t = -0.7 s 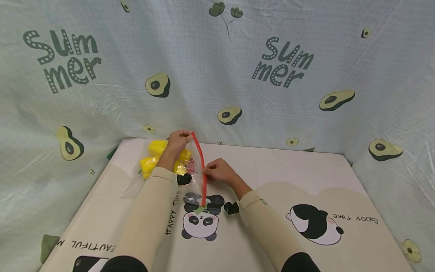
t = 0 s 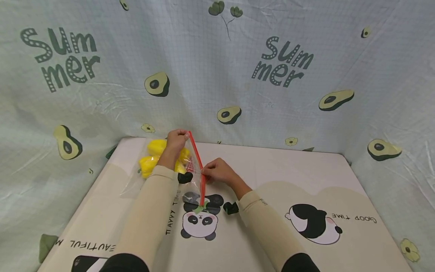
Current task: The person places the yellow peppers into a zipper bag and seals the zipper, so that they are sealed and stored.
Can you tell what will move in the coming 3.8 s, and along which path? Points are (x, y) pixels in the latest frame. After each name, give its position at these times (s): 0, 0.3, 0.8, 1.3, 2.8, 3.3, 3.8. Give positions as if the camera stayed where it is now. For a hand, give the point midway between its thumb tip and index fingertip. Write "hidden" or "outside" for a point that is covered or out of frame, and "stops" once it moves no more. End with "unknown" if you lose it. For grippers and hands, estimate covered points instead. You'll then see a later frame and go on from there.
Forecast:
right hand: (199, 173) (199, 174) (199, 176) (199, 178) (202, 188) (205, 190) (207, 193)

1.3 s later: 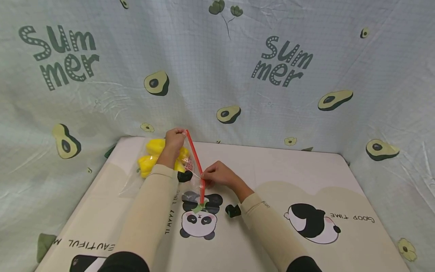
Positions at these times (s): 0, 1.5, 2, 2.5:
right hand: (198, 178) (202, 187) (205, 190) (206, 192)

